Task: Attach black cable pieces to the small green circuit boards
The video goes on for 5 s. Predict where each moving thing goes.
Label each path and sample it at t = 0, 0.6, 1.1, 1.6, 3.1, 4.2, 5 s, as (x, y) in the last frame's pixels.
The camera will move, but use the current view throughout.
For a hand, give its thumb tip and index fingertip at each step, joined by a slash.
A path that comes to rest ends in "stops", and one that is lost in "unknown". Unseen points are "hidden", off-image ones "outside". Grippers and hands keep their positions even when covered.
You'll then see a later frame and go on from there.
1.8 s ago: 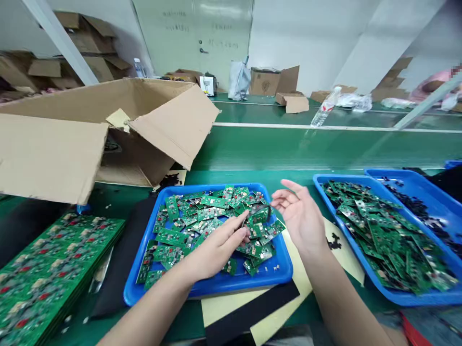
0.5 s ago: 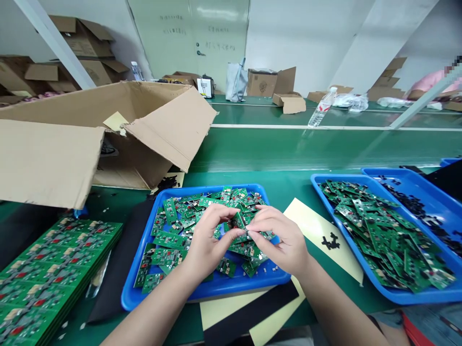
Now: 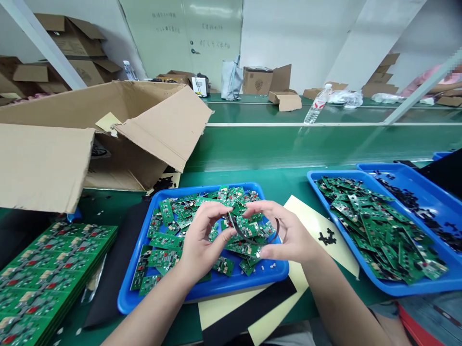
small green circuit board: (234, 224) (238, 225) (242, 228) (244, 225) (231, 227) (241, 220) (243, 227)
thin black strip: (273, 234) (241, 227) (244, 226) (248, 225) hidden hidden (246, 231)
left hand: (234, 228)/(234, 213) (235, 227)/(237, 214) (246, 239)/(244, 222) (246, 240)/(247, 222) (234, 215)/(239, 234) (240, 226)/(242, 210) (237, 228)/(246, 217)
right hand: (258, 255)/(247, 208) (245, 238)/(238, 223) (246, 232)/(243, 222) (254, 221)/(249, 217) (252, 227)/(250, 203) (254, 224)/(249, 232) (249, 230)/(240, 219)

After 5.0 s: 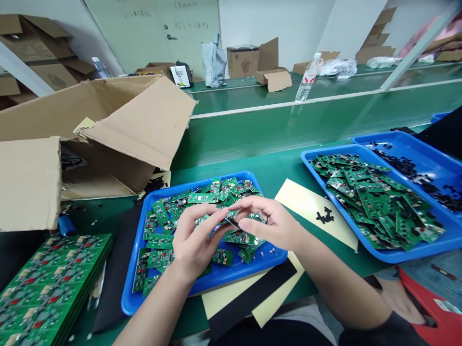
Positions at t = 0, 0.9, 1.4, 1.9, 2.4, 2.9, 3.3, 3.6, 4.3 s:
small green circuit board: (231, 221) (229, 222) (232, 214) (231, 228) (234, 232) (232, 221) (224, 219) hidden hidden
thin black strip: (235, 224) (232, 225) hidden hidden hidden (239, 207) (236, 213) (242, 219) (339, 184)
left hand: (227, 222)/(232, 211) (230, 225)/(230, 212) (232, 224)/(238, 203) (228, 226)/(238, 215) (230, 232)/(237, 219) (219, 222)/(225, 209) (214, 219)/(223, 208) (212, 220)/(222, 211) (225, 228)/(223, 216)
right hand: (238, 223)/(229, 213) (234, 227)/(224, 212) (236, 218)/(234, 222) (235, 223)/(235, 233) (235, 224)/(237, 234) (240, 209)/(242, 209) (227, 226)/(234, 209) (227, 230)/(238, 212) (320, 188)/(336, 180)

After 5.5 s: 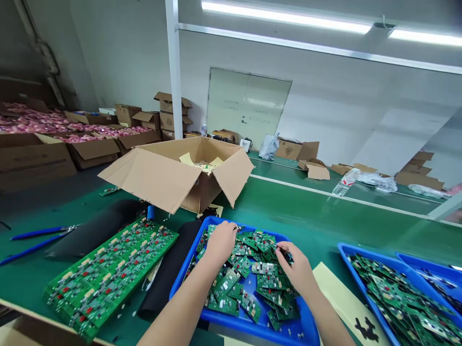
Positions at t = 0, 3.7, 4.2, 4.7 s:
thin black strip: (287, 256) hidden hidden (286, 270)
small green circuit board: hidden hidden (252, 241) (270, 264)

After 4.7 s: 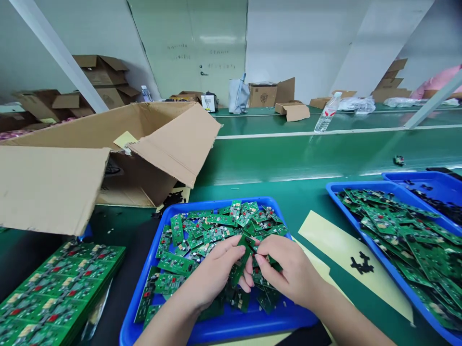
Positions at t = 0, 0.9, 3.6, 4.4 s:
small green circuit board: (243, 258) (243, 265) hidden (256, 255)
left hand: (254, 246)/(260, 254) (256, 242)/(257, 271) unknown

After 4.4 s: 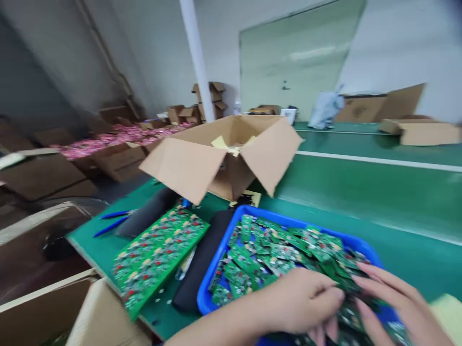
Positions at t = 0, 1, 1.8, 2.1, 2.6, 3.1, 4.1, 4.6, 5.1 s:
thin black strip: hidden (356, 268) (356, 284) (354, 281) (381, 295) (412, 331) (375, 303) (355, 292) (364, 296)
small green circuit board: (345, 293) (346, 271) (348, 286) (347, 280) (352, 274) (367, 279) (370, 296) (349, 276) (356, 282)
left hand: (331, 298)/(333, 330) (340, 272)/(338, 297) (343, 285)/(350, 290) (345, 289)/(349, 271) (334, 275)/(355, 258) (324, 274)/(361, 275) (354, 296)/(377, 285) (344, 278)/(358, 263) (348, 286)/(365, 267)

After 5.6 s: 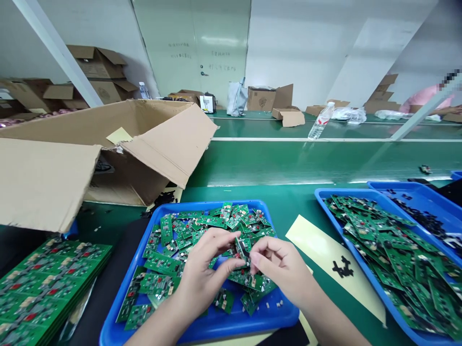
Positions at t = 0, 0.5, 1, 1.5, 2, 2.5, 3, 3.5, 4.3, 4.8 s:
thin black strip: (247, 255) (251, 250) (258, 246) (250, 261) (256, 256) (254, 257) (255, 258) (253, 256) stops
small green circuit board: (242, 251) (247, 265) (248, 273) (245, 274) (246, 251) (248, 252) (249, 256) (248, 275) (243, 281) (243, 284)
left hand: (240, 258)/(245, 236) (248, 274)/(257, 247) (252, 273)/(264, 259) (255, 271)/(258, 256) (233, 251)/(244, 237) (232, 250)/(246, 241) (246, 266)/(253, 244) (254, 274)/(255, 257) (249, 273)/(252, 268) (248, 276)/(254, 272)
right hand: (247, 253)/(250, 264) (257, 245)/(254, 253) (268, 240)/(259, 241) (263, 247)/(249, 240) (262, 240)/(256, 256) (253, 262)/(257, 269) (252, 262)/(257, 269) (258, 256)/(257, 264) (256, 257)/(252, 241) (257, 259)/(249, 252)

